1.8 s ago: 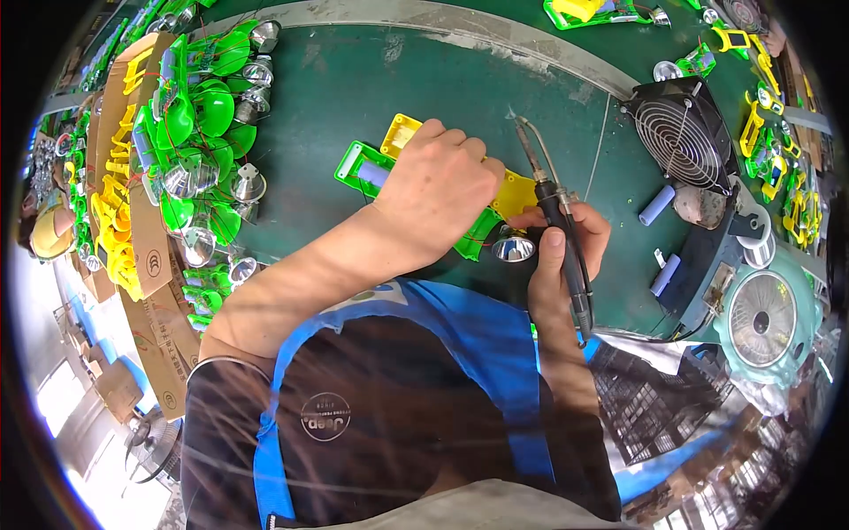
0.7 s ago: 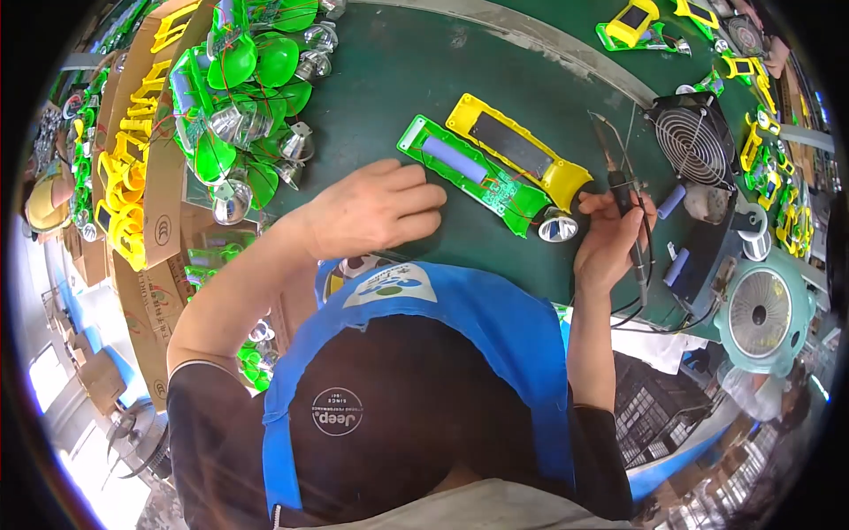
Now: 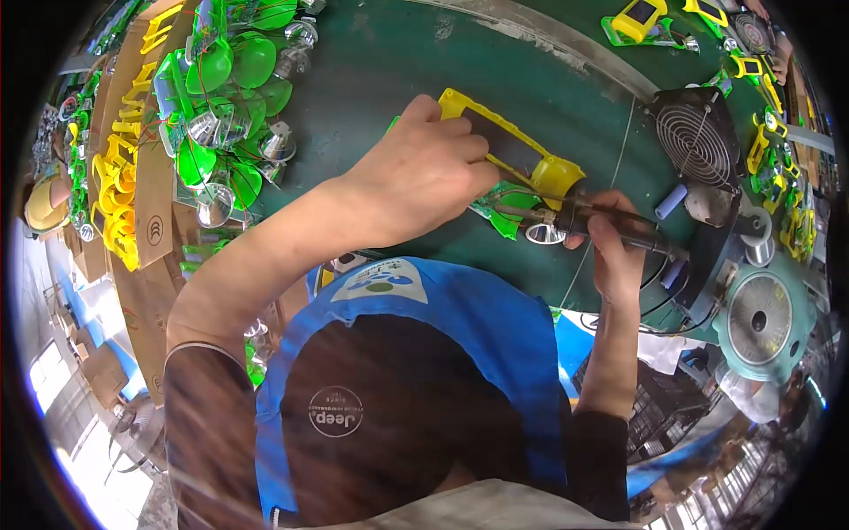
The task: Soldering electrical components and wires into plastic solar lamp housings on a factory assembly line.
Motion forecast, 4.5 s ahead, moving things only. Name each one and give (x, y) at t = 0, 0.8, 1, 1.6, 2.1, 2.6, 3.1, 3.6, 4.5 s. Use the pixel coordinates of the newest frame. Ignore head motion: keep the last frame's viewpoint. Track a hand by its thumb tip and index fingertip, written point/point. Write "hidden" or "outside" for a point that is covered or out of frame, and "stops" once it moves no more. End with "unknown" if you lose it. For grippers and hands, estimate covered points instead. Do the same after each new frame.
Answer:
soldering iron with solder feed tube: (597, 223) (610, 244) (603, 247) (625, 240) (625, 234) (643, 225) hidden hidden (654, 241)
green lamp housing with battery: (501, 205) (501, 205) (501, 205) (487, 193) outside outside stops
yellow solar panel cover: (511, 146) (511, 146) (511, 146) (499, 153) outside outside stops
stack of yellow solar panel covers: hidden hidden hidden hidden hidden hidden (142, 143) (112, 169) (525, 61)
left hand: (464, 191)/(464, 190) (463, 190)/(461, 191) (463, 195)/(461, 195) (445, 143)/(456, 116) outside (285, 65)/outside (130, 176)/(123, 121) (104, 186)/(100, 156) (500, 81)/(547, 26)
right hand: (589, 219)/(586, 202) (615, 242)/(606, 226) (615, 251)/(605, 233) (645, 249)/(633, 233) (646, 248)/(629, 232) (654, 240)/(648, 226) (657, 228)/(648, 212) (658, 226)/(648, 211) (670, 268)/(664, 246)

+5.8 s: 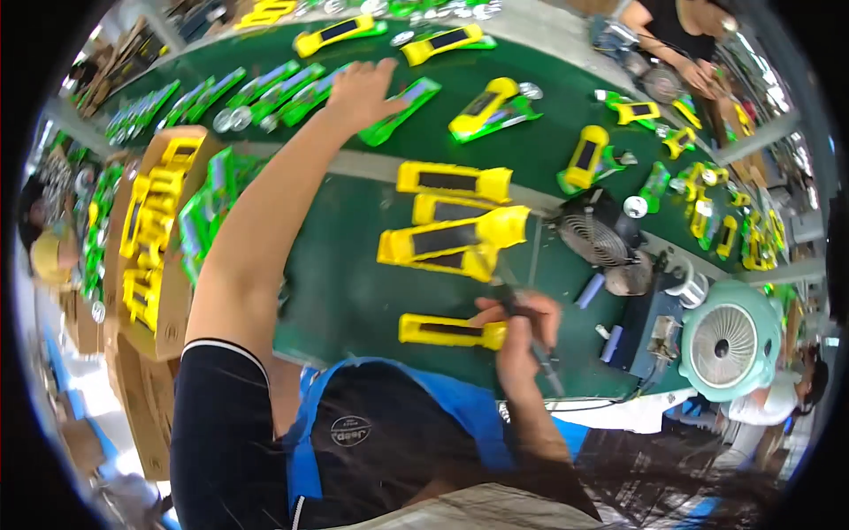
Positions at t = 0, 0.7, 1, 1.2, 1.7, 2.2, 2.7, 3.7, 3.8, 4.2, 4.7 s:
soldering iron with solder feed tube: (517, 315) (520, 235) (583, 303) (555, 357) (522, 355) (516, 356) (524, 351) (550, 331) (545, 309) (490, 295) (510, 308)
green lamp housing with battery: (401, 110) (356, 281) (427, 305) (452, 310) (452, 310) (452, 310) (452, 310) (376, 303) (397, 318) stops
yellow solar panel cover: (451, 331) (444, 262) (445, 265) (445, 265) (445, 265) (445, 265) (445, 265) (445, 265) (445, 265) (443, 268) (452, 297)
left hand: (403, 104)/(390, 72) (357, 299)/(360, 239) (416, 335)/(419, 288) (424, 314)/(445, 297) (437, 314)/(439, 311) (435, 315)/(440, 311) (435, 315)/(440, 309) (450, 327)/(458, 309) (475, 334)/(479, 322) (424, 295)/(422, 293) (418, 286)/(414, 284)
right hand: (518, 318)/(525, 302) (515, 231)/(522, 222) (580, 328)/(597, 302) (571, 369)/(567, 354) (529, 357)/(532, 350) (517, 356)/(525, 351) (534, 357)/(537, 348) (552, 346)/(566, 325) (549, 331)/(565, 310) (476, 298)/(492, 282) (512, 302)/(510, 299)

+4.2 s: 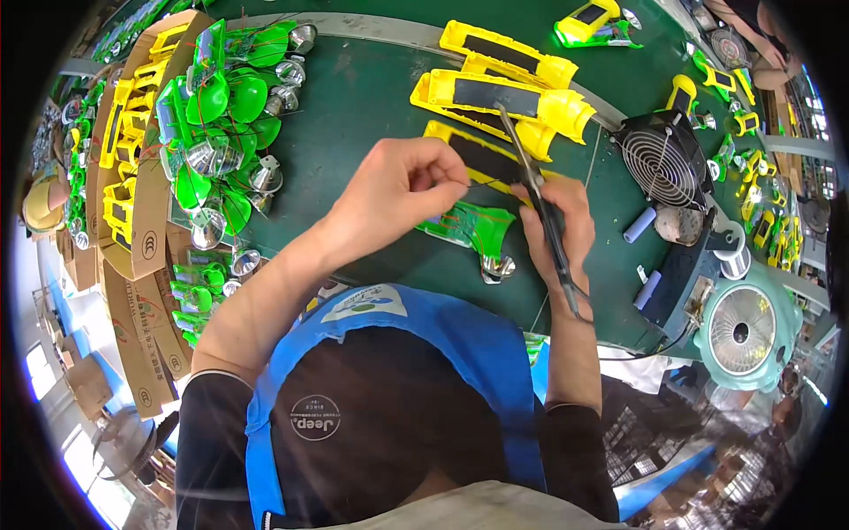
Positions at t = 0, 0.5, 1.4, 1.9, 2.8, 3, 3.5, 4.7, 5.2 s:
soldering iron with solder feed tube: (541, 205) (560, 226) (569, 236) (568, 233) (585, 241) (579, 246) (577, 249) (575, 256) (584, 258)
yellow solar panel cover: (488, 162) (495, 201) (494, 200) (494, 199) (467, 190) stops
left hand: (461, 192)/(459, 189) (452, 180)/(447, 177) (453, 178)/(447, 175) (449, 181)/(447, 176) (470, 215)/(475, 206) (463, 212)/(474, 202) (465, 213)/(472, 205) (467, 214)/(475, 205) (380, 237)/(384, 223)
right hand: (523, 206)/(548, 190) (564, 219)/(561, 215) (576, 237)/(575, 227) (582, 239)/(580, 226) (602, 245)/(589, 231) (585, 240)/(580, 232) (571, 242)/(571, 236) (592, 276)/(588, 252) (600, 274)/(599, 252)

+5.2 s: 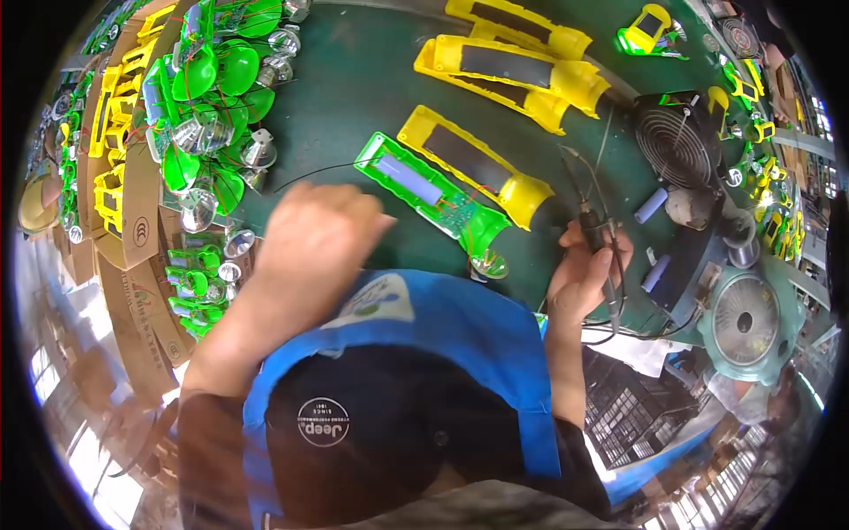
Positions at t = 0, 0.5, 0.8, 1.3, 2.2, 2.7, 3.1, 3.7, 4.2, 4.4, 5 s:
soldering iron with solder feed tube: (594, 235) (576, 236) (564, 241) (556, 246) (621, 242) (586, 117) (623, 216) (567, 223) (566, 168) (602, 194) (589, 259)
green lamp housing with battery: (432, 193) (432, 193) (432, 193) (432, 193) (465, 213) (448, 228) (420, 17) (598, 12) stops
yellow solar panel cover: (470, 162) (470, 162) (470, 162) (470, 162) (470, 162) (456, 196) (357, 5) outside stops
green lamp housing with battery: hidden hidden hidden hidden hidden outside outside outside (401, 51) (381, 168) (508, 183)
yellow solar panel cover: (511, 66) (511, 66) (511, 66) (511, 66) (511, 66) (513, 66) (551, 140) (524, 189) (492, 123) (501, 128) (501, 128)
left hand: (377, 214)/(381, 199) (423, 215)/(426, 211) (430, 214)/(432, 209) (427, 211)/(431, 210) (437, 204)/(444, 190) (389, 216)/(411, 185) (355, 102)/(318, 54) outside (418, 87)/(432, 31) (409, 200)/(383, 122) (490, 162)/(501, 150)
right hand: (612, 251)/(609, 228) (591, 242)/(581, 225) (565, 234)/(561, 218) (556, 240)/(555, 224) (632, 264)/(627, 232) (576, 112)/(585, 87) (601, 178)/(632, 187) (544, 224)/(561, 219) (549, 159)/(570, 142) (581, 174)/(602, 160) (607, 276)/(601, 259)

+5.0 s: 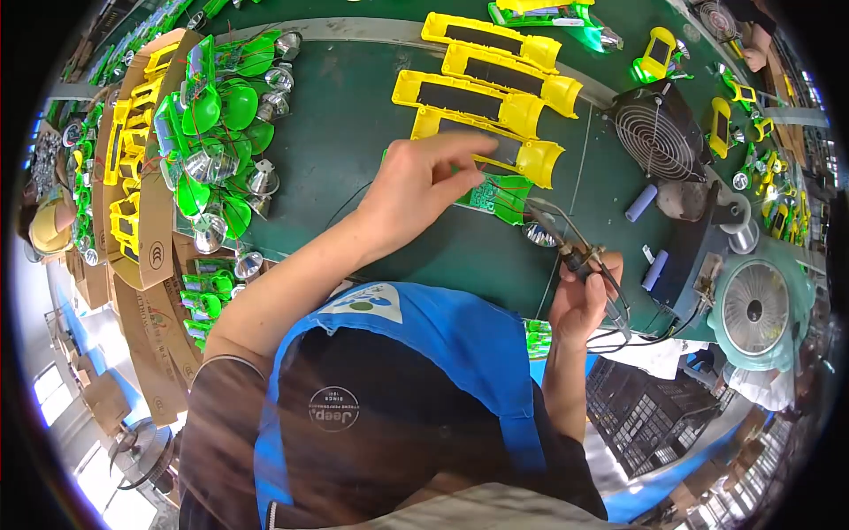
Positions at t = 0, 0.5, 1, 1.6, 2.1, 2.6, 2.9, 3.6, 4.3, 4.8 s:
soldering iron with solder feed tube: (580, 262) (564, 257) (562, 259) (571, 255) (578, 240) (603, 218) (541, 181) (564, 207) (558, 201) (570, 208)
green lamp housing with battery: (484, 193) (484, 193) (484, 193) (484, 193) (484, 193) (414, 201) (428, 215) stops
yellow solar panel cover: (488, 144) (488, 144) (488, 144) (488, 144) (488, 144) (488, 144) (467, 144) (494, 186) (489, 183) (491, 179)
left hand: (474, 177)/(483, 165) (463, 198)/(463, 193) (463, 194)/(461, 189) (462, 197)/(462, 188) (453, 201)/(456, 192) (516, 233)/(519, 221) (473, 208)/(472, 202) (442, 169)/(440, 164) (446, 168)/(445, 165) (449, 166)/(441, 164)
right hand: (597, 277)/(592, 262) (566, 257)/(570, 253) (558, 253)/(565, 251) (570, 255)/(576, 248) (583, 254)/(598, 240) (597, 232)/(616, 218) (523, 177)/(545, 159) (574, 204)/(570, 196) (545, 203)/(550, 196) (583, 215)/(582, 202)

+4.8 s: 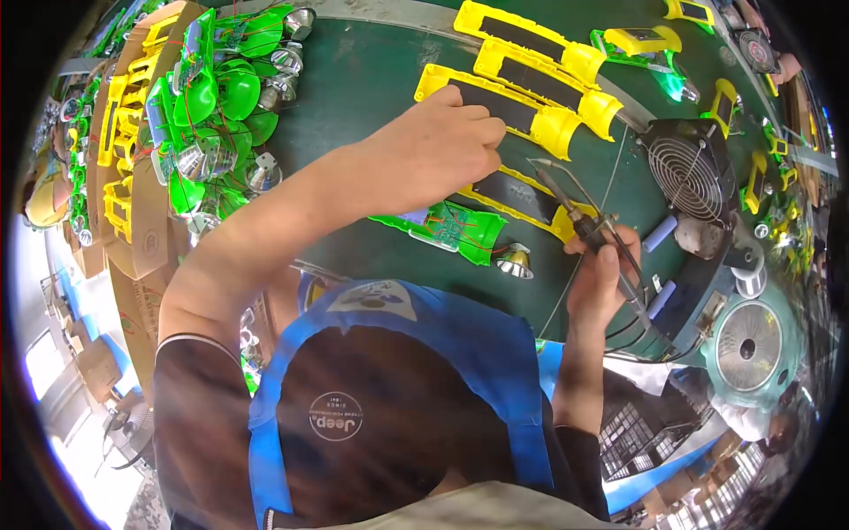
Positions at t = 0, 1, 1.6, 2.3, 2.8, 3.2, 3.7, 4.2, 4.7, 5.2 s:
soldering iron with solder feed tube: (593, 237) (592, 239) (599, 237) (584, 224) (591, 263) (591, 267) (601, 267) (561, 254) (574, 250) (602, 267)
yellow solar panel cover: (517, 199) (522, 197) (519, 199) (519, 226) (519, 226) (519, 226) (519, 226) (524, 225) (511, 230) (467, 201)
left hand: (472, 177)/(464, 173) (469, 174)/(463, 171) (463, 184)/(474, 175) (489, 215)/(496, 210) (487, 212)/(489, 208) (488, 215)/(491, 211) (484, 215)/(491, 208) (489, 217)/(493, 211) (483, 214)/(487, 205) (392, 240)/(401, 227)
right hand: (606, 249)/(605, 230) (606, 254)/(606, 233) (612, 256)/(616, 236) (603, 243)/(598, 215) (588, 255)/(587, 248) (585, 259)/(587, 250) (615, 281)/(610, 259) (551, 273)/(575, 253) (578, 268)/(591, 243) (615, 286)/(613, 258)

